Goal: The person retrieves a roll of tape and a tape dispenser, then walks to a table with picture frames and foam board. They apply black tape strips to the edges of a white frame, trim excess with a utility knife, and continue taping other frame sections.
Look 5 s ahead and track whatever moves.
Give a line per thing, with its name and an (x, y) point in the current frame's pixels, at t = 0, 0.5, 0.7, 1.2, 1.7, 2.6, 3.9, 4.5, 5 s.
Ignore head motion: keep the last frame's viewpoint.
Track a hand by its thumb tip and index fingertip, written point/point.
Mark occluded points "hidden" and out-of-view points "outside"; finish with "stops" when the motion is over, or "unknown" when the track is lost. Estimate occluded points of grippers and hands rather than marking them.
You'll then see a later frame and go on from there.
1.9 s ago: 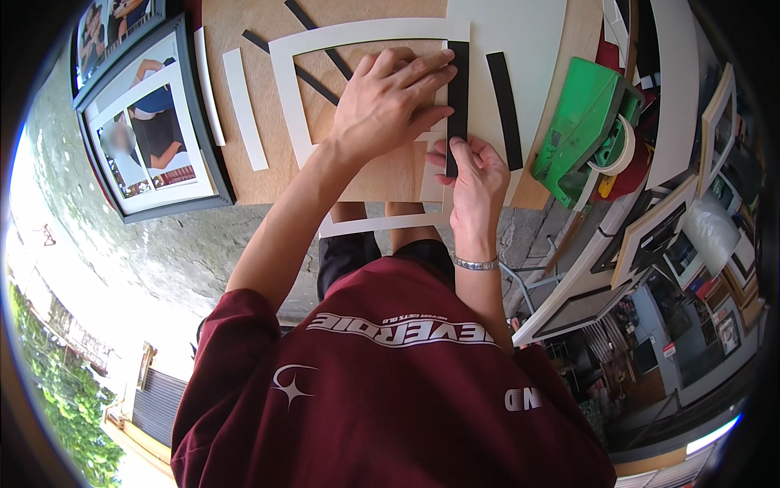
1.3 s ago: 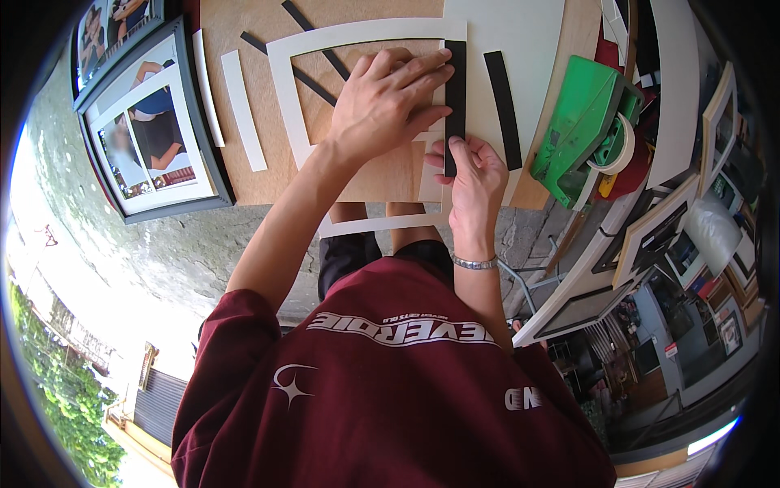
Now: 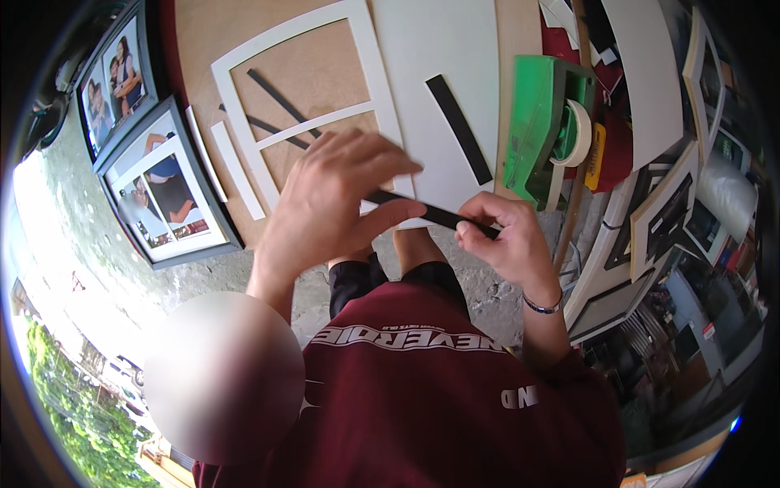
black mat strip with white back: (420, 211) (411, 191) (422, 183) (416, 178) (419, 177) (407, 179) stops
yellow utility knife: (595, 156) (595, 156) (597, 136) (587, 262) (498, 229) (476, 282) (382, 246) (462, 228) (465, 174)
thin white scrap: hidden hidden hidden hidden (490, 171) (428, 256) (338, 280) (381, 260) hidden
left hand: (415, 206)/(411, 170) (403, 189)/(405, 181) (410, 188)/(413, 178) (404, 253)/(411, 240) (412, 189)/(407, 170) (428, 255)/(431, 251) (330, 263)/(341, 254) (367, 254)/(382, 259) (312, 254)/(321, 266)
right hand: (459, 224)/(464, 224) (608, 164)/(617, 155) (588, 146)/(602, 135) (598, 261)/(606, 241) (491, 233)/(501, 213) (470, 287)/(466, 270) (374, 252)/(374, 236) (458, 225)/(458, 211) (448, 175)/(462, 149)

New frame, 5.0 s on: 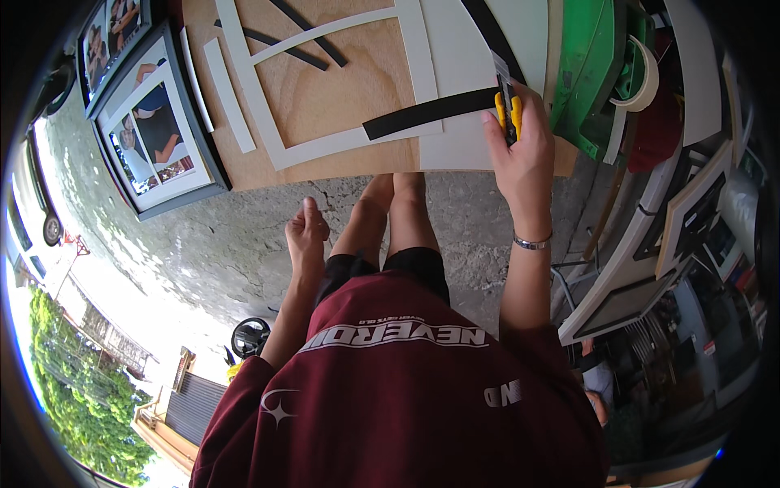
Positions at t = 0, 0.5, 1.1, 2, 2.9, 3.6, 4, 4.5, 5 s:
yellow utility knife: (508, 112) (520, 121) (468, 154) (473, 155) (478, 158) (486, 162) (480, 154) stops
left hand: (313, 202)/(323, 218) (275, 244)/(274, 249) (382, 204)/(386, 186) (453, 169)/(452, 113) (455, 158)/(455, 112) (461, 169)/(455, 113) stops
right hand: (487, 111)/(506, 83) (503, 125)/(518, 97) (463, 165)/(483, 129) (467, 157)/(478, 123) (468, 160)/(482, 123) (475, 164)/(490, 130) (473, 154)/(482, 122) stops

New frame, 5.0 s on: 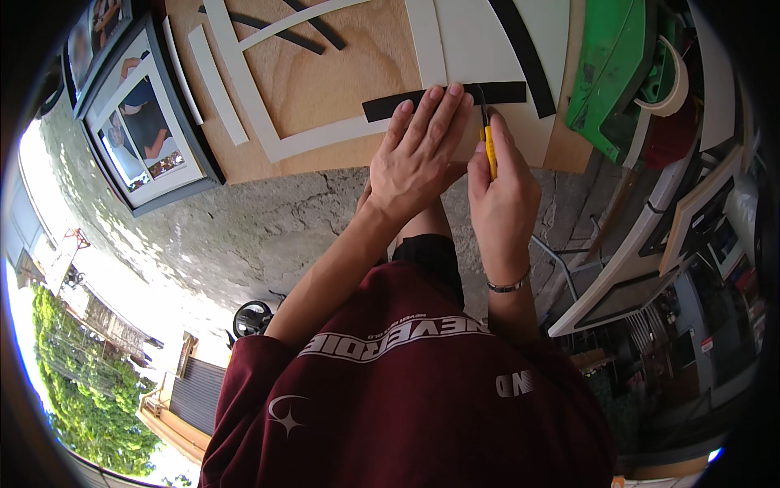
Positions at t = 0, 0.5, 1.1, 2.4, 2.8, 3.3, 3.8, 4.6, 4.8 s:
black mat strip with white back: (445, 96) (442, 95) (448, 99) (389, 155) (351, 105) (508, 183) (446, 146) (481, 184) (478, 203)
yellow utility knife: (490, 146) (487, 166) (527, 125) outside outside stops
small piece of masking tape: hidden hidden hidden hidden hidden hidden hidden (613, 185) (588, 194)
left hand: (467, 155)/(465, 98) (466, 156)/(465, 97) (449, 130)/(460, 91) (393, 120)/(392, 118) (312, 206)/(352, 178) (428, 187)/(410, 159) (444, 150)/(457, 148) (464, 193)/(457, 173) (454, 210)/(450, 188)
right hand: (480, 149)/(494, 109) (478, 168)/(492, 131) (505, 117)/(530, 99) outside (521, 123)/(479, 115) (514, 196)/(540, 174) (639, 156)/(630, 143) (606, 183)/(610, 178) (579, 215)/(590, 184)

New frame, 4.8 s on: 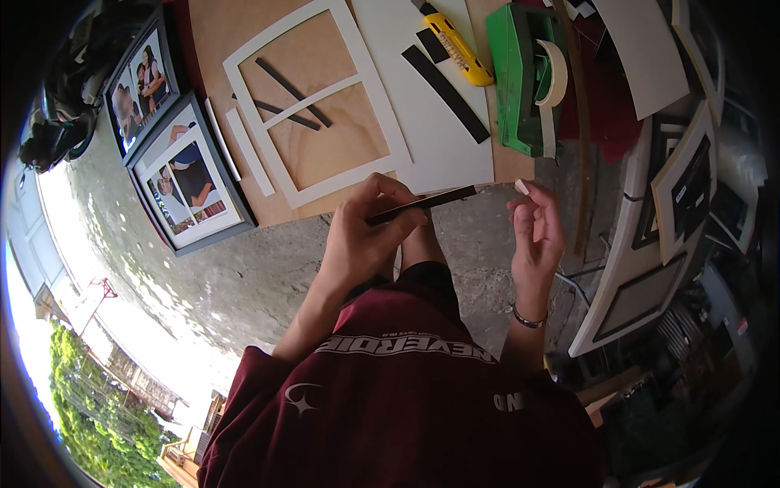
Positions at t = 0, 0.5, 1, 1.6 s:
black mat strip with white back: (423, 205) (443, 223) (431, 206) (412, 212)
small piece of masking tape: (522, 187) (469, 148) (483, 184) (485, 195)
left hand: (413, 216)/(407, 201) (432, 239)/(431, 225) (432, 216)/(427, 199) (416, 234)/(415, 231)
right hand: (515, 204)/(524, 179) (455, 198)/(464, 140) (486, 194)/(485, 174) (488, 200)/(495, 188)

